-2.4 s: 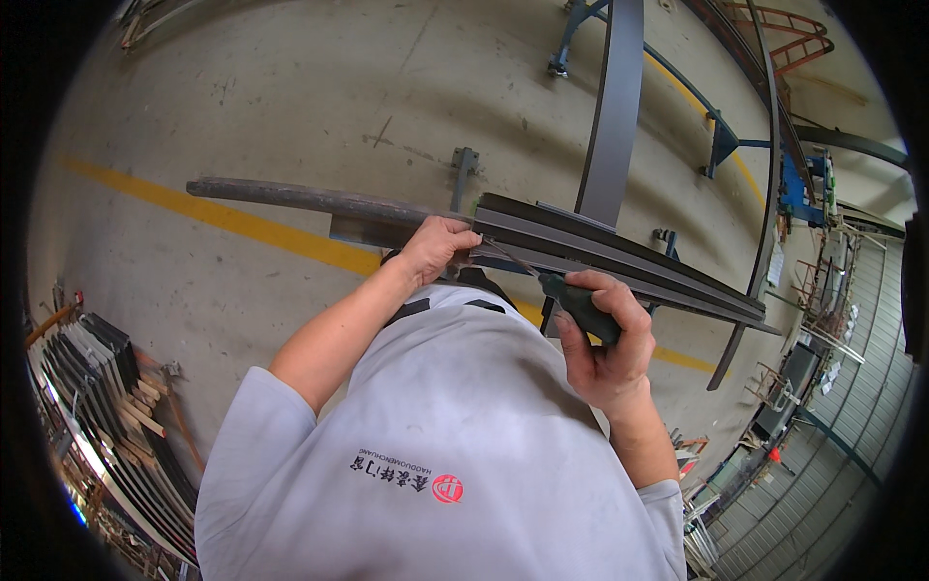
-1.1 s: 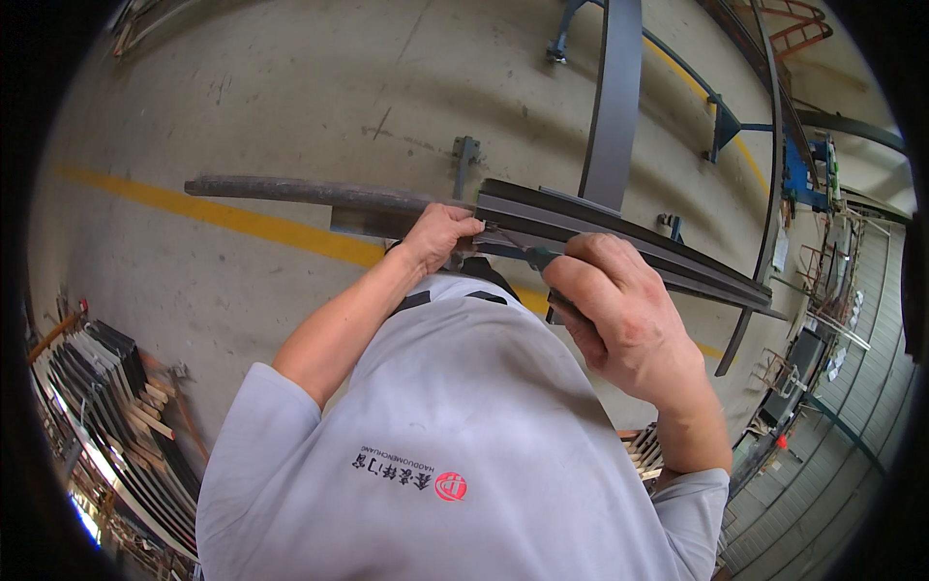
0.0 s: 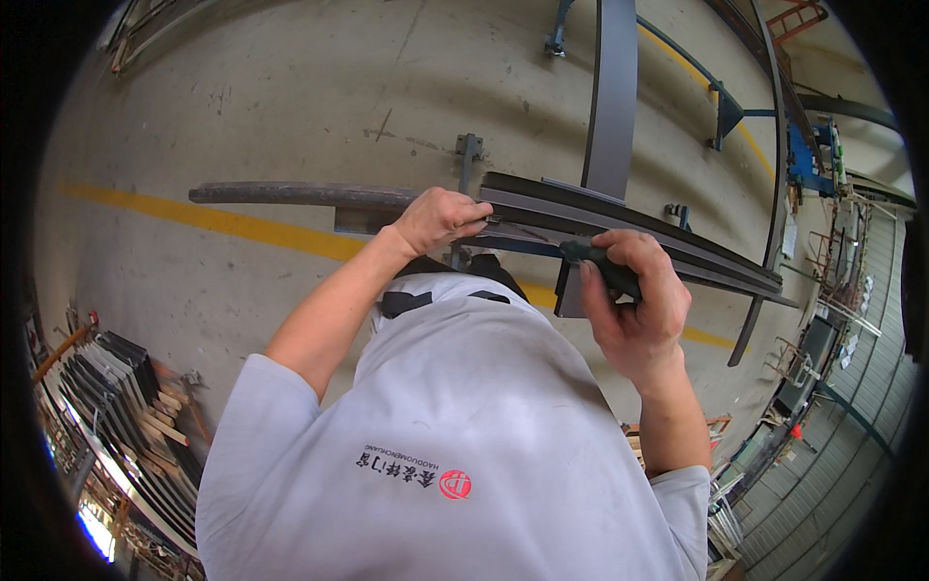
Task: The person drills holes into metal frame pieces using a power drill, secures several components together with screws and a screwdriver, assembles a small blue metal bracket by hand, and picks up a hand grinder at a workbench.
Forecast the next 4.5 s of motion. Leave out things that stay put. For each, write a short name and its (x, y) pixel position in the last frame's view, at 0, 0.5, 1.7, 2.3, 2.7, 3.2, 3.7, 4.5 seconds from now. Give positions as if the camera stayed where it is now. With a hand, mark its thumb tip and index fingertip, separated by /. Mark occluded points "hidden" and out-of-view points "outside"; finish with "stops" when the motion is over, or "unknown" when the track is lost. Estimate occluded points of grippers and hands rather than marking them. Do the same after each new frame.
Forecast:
dark green-handled screwdriver: (588, 259) (601, 243) (567, 240) (569, 255) (571, 253) (564, 264) (554, 253) (623, 252)
small metal bracket: (488, 218) (489, 219) (487, 217) (490, 218) (489, 215) (491, 217) (489, 217) (451, 225)
left hand: (479, 227)/(486, 214) (480, 226)/(488, 214) (480, 222)/(486, 211) (478, 222)/(484, 213) (478, 221)/(484, 210) (479, 222)/(483, 212) (478, 222)/(482, 212) (431, 234)/(439, 217)
right hand: (597, 265)/(616, 249) (606, 247)/(635, 231) (589, 266)/(596, 230) (591, 271)/(600, 252) (588, 270)/(599, 252) (584, 285)/(590, 270) (575, 280)/(571, 244) (656, 262)/(660, 248)

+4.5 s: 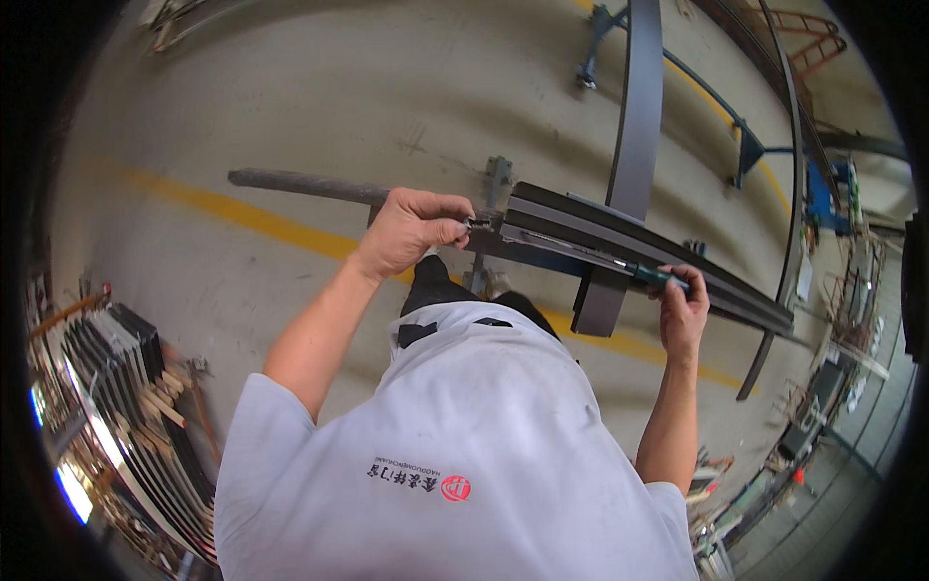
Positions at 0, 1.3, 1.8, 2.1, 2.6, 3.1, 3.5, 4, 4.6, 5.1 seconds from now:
small metal bracket: (480, 224) (195, 444) (134, 421) (96, 368) (61, 308) (45, 267) (40, 250) hidden hidden hidden
left hand: (462, 229)/(471, 216) (200, 456)/(190, 440) (136, 429)/(135, 416) (99, 373)/(100, 366) (65, 309)/(66, 310) (46, 271)/(47, 267) (42, 252)/(43, 250) unknown
right hand: (670, 282)/(675, 269) (202, 448)/(192, 443) (137, 427)/(133, 419) (96, 377)/(95, 367) (56, 315)/(58, 307) (43, 273)/(43, 267) unknown

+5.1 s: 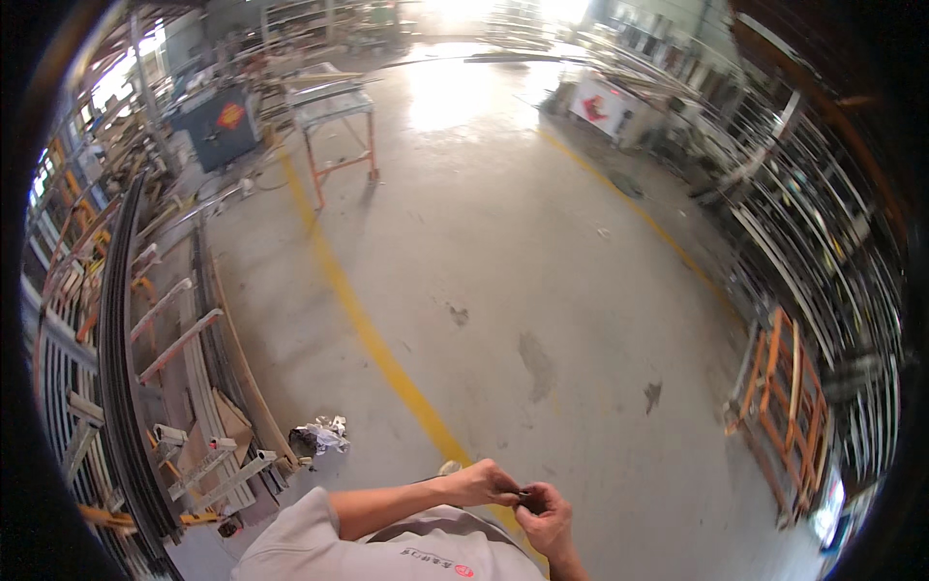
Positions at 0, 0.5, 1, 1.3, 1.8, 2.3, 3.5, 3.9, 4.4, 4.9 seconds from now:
small metal bracket: (523, 495) (541, 255) (514, 147) (514, 106) (477, 74) (445, 55) (389, 34) (375, 34) (354, 33) (347, 30)
left hand: (514, 504)/(518, 497) (538, 254)/(539, 257) (511, 149)/(512, 153) (512, 105)/(513, 109) (475, 75)/(477, 78) (445, 55)/(446, 57) (387, 36)/(389, 37) (374, 35)/(375, 36) (353, 34)/(354, 35) (346, 31)/(347, 32)
right hand: (519, 508)/(523, 493) (542, 259)/(542, 250) (516, 147)/(514, 142) (514, 109)/(513, 104) (478, 73)/(476, 71) (447, 55)/(445, 53) (389, 33)/(388, 32) (376, 33)/(375, 33) (355, 32)/(354, 31) (347, 29)/(347, 29)

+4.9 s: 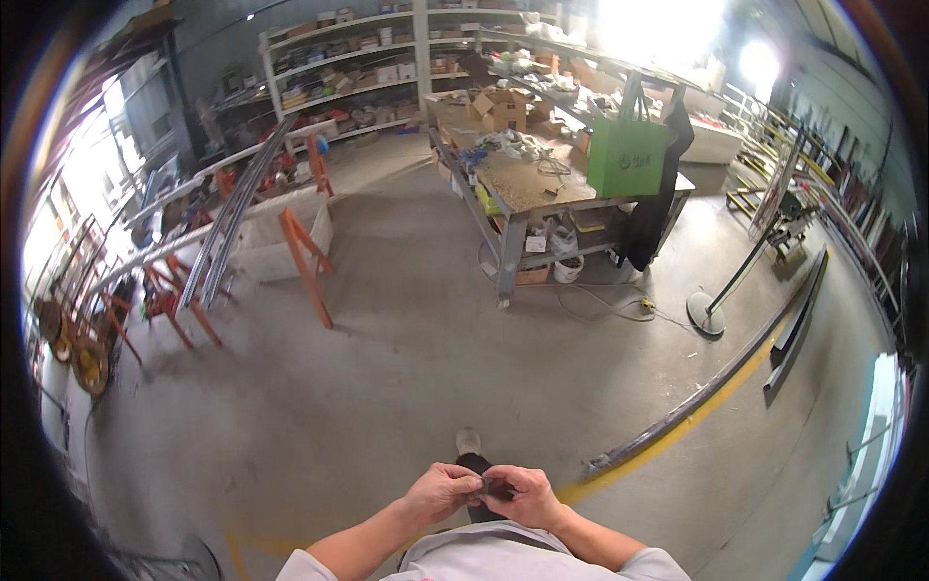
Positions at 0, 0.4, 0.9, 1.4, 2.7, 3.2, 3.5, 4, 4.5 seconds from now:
small metal bracket: (486, 485) (374, 265) (400, 160) (441, 134) (466, 150) stops
left hand: (473, 481)/(481, 484) (367, 270)/(370, 272) (397, 159)/(397, 164) (435, 136)/(436, 134) (458, 150)/(465, 147) stops
right hand: (485, 495)/(486, 479) (375, 272)/(377, 262) (398, 164)/(403, 163) (438, 137)/(441, 139) (462, 150)/(463, 154) (464, 151)/(464, 156) (462, 160)/(461, 165) (450, 156)/(448, 157) (461, 159)/(456, 151)

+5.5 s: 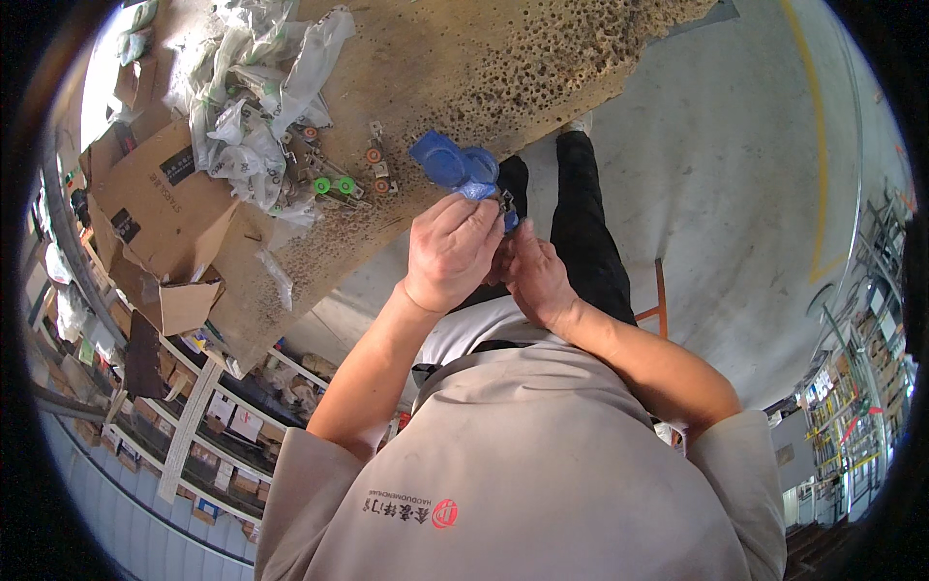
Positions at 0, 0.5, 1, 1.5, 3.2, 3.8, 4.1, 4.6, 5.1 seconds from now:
small metal bracket: (502, 205) (488, 212) (483, 217) (483, 217) hidden hidden hidden hidden hidden
left hand: (496, 216)/(498, 206) (477, 238)/(467, 219) (494, 254)/(478, 273) (498, 232)/(483, 259) (777, 167)/(768, 160) (822, 149)/(820, 148) (859, 219)/(857, 213) (848, 303)/(848, 295) (831, 312)/(831, 308)
right hand: (529, 218)/(487, 250) (527, 212)/(490, 249) (516, 218)/(488, 248) (619, 182)/(595, 214) (722, 261)/(710, 259) (813, 322)/(807, 314) (827, 351)/(826, 344) (815, 358)/(816, 354) (814, 396)/(814, 391)

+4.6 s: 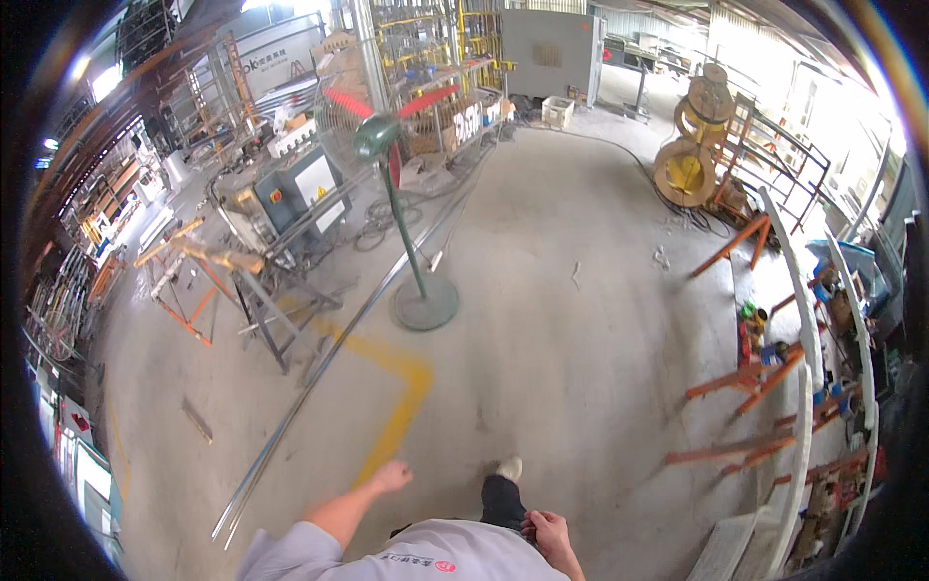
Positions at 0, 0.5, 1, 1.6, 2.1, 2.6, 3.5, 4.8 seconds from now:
left hand: (410, 475)/(404, 475) (457, 394)/(453, 397) (482, 294)/(477, 298) (507, 208)/(506, 213) (512, 120)/(511, 123) (510, 120)/(508, 122) (506, 96)/(507, 97) (546, 108)/(549, 112)
right hand: (533, 509)/(526, 513) (572, 280)/(567, 287) (560, 200)/(559, 206) (548, 135)/(549, 141) (594, 151)/(595, 153) (563, 118)/(564, 119) (492, 55)/(492, 56) (508, 71)/(503, 71)

